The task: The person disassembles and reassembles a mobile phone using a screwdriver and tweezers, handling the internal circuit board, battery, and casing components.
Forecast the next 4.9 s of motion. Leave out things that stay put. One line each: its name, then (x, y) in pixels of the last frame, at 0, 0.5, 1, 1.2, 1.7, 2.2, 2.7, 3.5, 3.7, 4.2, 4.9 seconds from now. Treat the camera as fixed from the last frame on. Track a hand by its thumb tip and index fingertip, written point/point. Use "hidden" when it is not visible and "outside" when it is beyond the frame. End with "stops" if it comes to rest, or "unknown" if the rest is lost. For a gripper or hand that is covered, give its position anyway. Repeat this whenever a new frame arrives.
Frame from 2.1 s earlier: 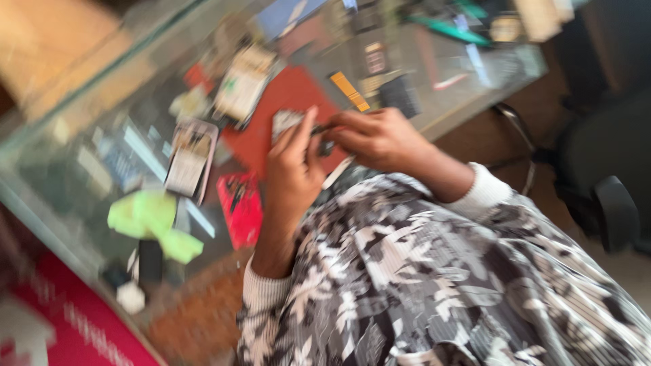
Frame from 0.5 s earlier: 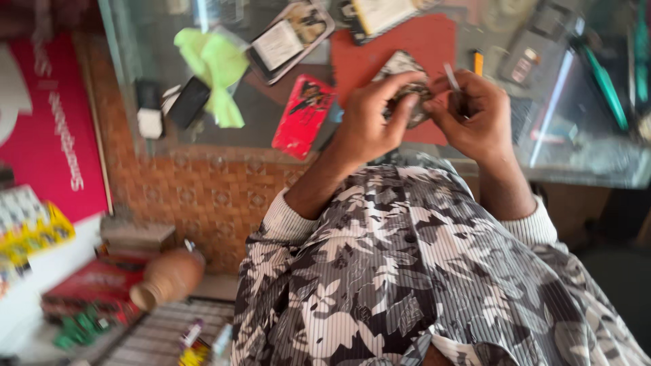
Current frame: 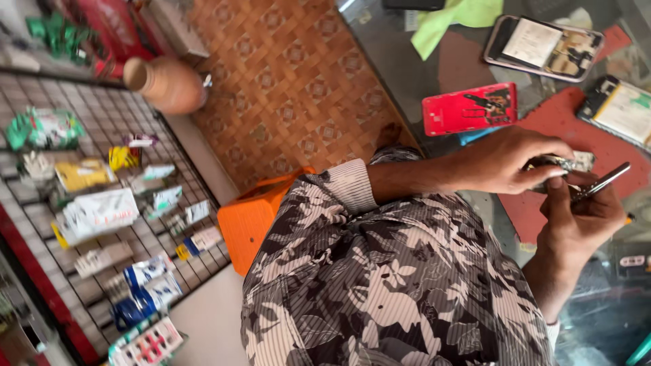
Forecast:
phone circuit board: (549, 166) (537, 179) (598, 191) (609, 196) outside outside outside outside outside outside outside
metal tweezers: (600, 183) (594, 198) outside outside outside outside outside outside outside outside outside
left hand: (556, 177)/(569, 159) (545, 190)/(554, 171) (600, 200)/(611, 179) (608, 206)/(627, 189) outside outside outside outside outside outside outside
right hand: (553, 181)/(562, 184) (547, 198)/(549, 203) (642, 218)/(625, 224) outside outside outside outside outside outside outside outside

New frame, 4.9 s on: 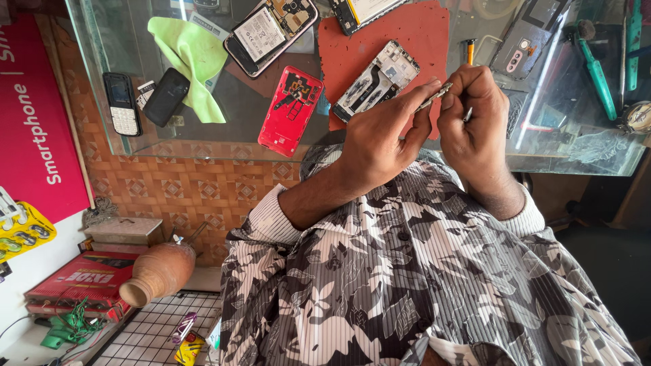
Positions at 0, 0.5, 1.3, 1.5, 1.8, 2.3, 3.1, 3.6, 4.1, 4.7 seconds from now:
phone circuit board: (432, 99) (414, 78) (418, 88) (414, 84) (420, 91) (420, 94) (270, 92) (223, 117) (379, 97) (241, 103)
metal tweezers: (468, 115) (459, 132) (482, 116) (473, 117) (481, 114) (458, 137) (391, 92) (280, 111) (511, 44) (298, 103)
left hand: (425, 114)/(433, 81) (415, 91)/(411, 59) (421, 106)/(422, 71) (420, 104)/(416, 68) (420, 105)/(422, 73) (423, 109)/(423, 76) (267, 89)/(266, 75) (221, 114)/(215, 100) (377, 95)/(385, 83) (237, 99)/(235, 79)
right hand: (460, 101)/(454, 102) (454, 101)/(457, 104) (438, 85)/(448, 80) (439, 85)/(447, 84) (436, 88)/(448, 84) (437, 96)/(450, 91) (373, 91)/(376, 83) (301, 111)/(286, 100) (513, 65)/(514, 45) (307, 111)/(300, 100)

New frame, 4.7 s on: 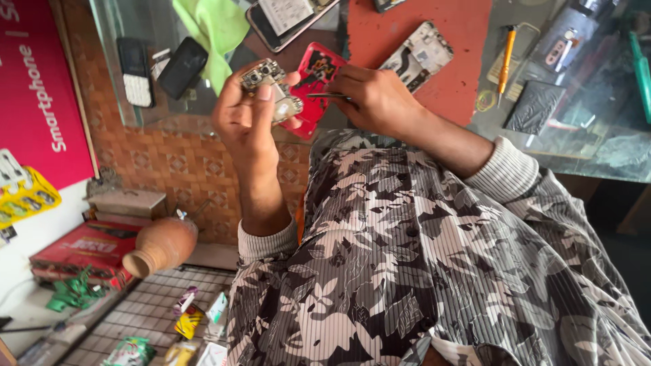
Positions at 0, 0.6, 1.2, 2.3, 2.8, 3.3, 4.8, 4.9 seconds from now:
phone circuit board: (272, 89) (403, 91) (502, 119) (501, 117) (513, 114) (492, 105) (487, 106) (486, 109)
metal tweezers: (332, 96) (590, 67) (610, 96) stops
left hand: (268, 86)/(267, 64) (394, 90)/(416, 64) (495, 153)/(523, 77) (498, 133)/(498, 114) (505, 142)/(509, 116) (489, 122)/(496, 90) (480, 119)/(471, 103) (483, 121)/(472, 104)
right hand: (336, 101)/(330, 89) (588, 71)/(593, 54) (554, 106)/(548, 103) (522, 105)/(535, 102) (524, 104)/(533, 98) (527, 105)/(535, 98) (516, 108)/(529, 108) (514, 109)/(531, 109)

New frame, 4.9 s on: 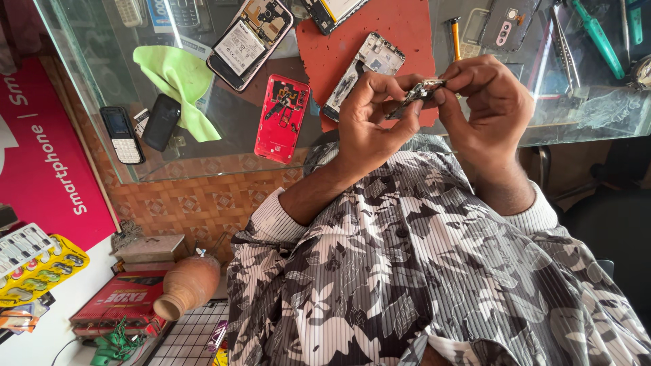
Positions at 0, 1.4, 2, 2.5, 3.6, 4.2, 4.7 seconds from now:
phone circuit board: (415, 97) (396, 85) (357, 82) (211, 144) (376, 101) (358, 91) (367, 103)
small camera module: hidden hidden (413, 61) (308, 113) (257, 146) stops
left hand: (416, 107)/(400, 95) (407, 88)/(409, 64) (362, 81)/(366, 62) (192, 141)/(202, 129) (337, 117)/(340, 85) (351, 111)/(360, 73) (304, 99)/(369, 81)
right hand: (441, 90)/(454, 86) (422, 81)/(431, 71) (420, 60)/(418, 62) (293, 116)/(282, 111) (404, 97)/(406, 91) (379, 128)/(385, 117) (403, 105)/(412, 72)

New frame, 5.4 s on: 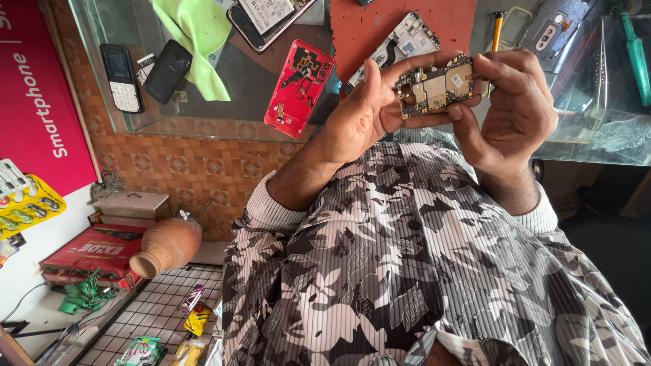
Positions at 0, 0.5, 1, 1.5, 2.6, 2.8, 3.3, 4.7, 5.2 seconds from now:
phone circuit board: (435, 87) (441, 88) (442, 93) (438, 93) (471, 95) (469, 96) (477, 80) (430, 85) (433, 86)
left hand: (363, 62)/(446, 60) (371, 58)/(454, 61) (435, 100)/(456, 73) (434, 101)/(452, 66) (450, 126)/(456, 57) (448, 134)/(456, 55) (442, 87)/(452, 41) (381, 39)/(479, 62) (382, 37)/(480, 62)
right hand: (455, 103)/(481, 60) (459, 107)/(491, 53) (472, 95)/(488, 80) (467, 90)/(474, 80) (499, 88)/(492, 67) (500, 94)/(492, 72) (499, 107)/(533, 63) (549, 83)/(545, 83) (541, 86)/(533, 91)

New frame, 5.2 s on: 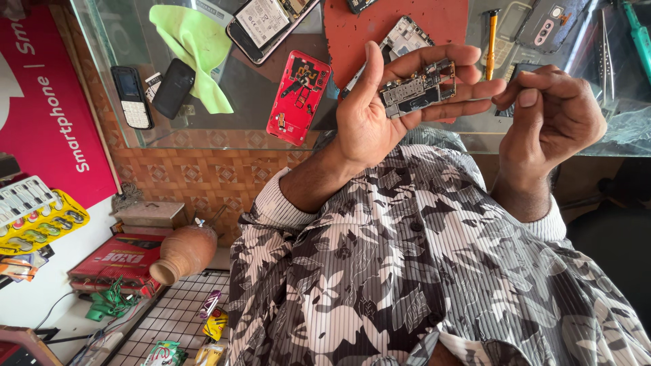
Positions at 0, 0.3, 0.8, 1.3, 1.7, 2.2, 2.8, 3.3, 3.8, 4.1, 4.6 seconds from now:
phone circuit board: (418, 88) (420, 84) (404, 96) (529, 28) (518, 18) hidden hidden hidden hidden outside outside
phone frame with screen: (395, 49) (395, 49) (395, 49) (395, 49) (403, 63) (426, 72) (449, 77) (421, 74) (368, 67) (278, 101) (253, 110)
left hand: (364, 44)/(464, 63) (367, 37)/(463, 58) (385, 51)/(431, 63) (396, 65)/(369, 31) (400, 95)/(373, 56) (423, 108)/(402, 58) (411, 91)/(416, 76) (385, 101)/(374, 120) (276, 119)/(244, 106) (298, 160)/(236, 118) (298, 139)/(249, 115)
right hand: (532, 82)/(525, 87) (519, 89)/(517, 86) (406, 123)/(415, 80) outside/(535, 19) (531, 10)/(525, 15) (463, 51)/(466, 45) (482, 60)/(494, 45) (470, 76)/(500, 66) (416, 39)/(427, 24) (324, 63)/(325, 40) (301, 69)/(297, 54)

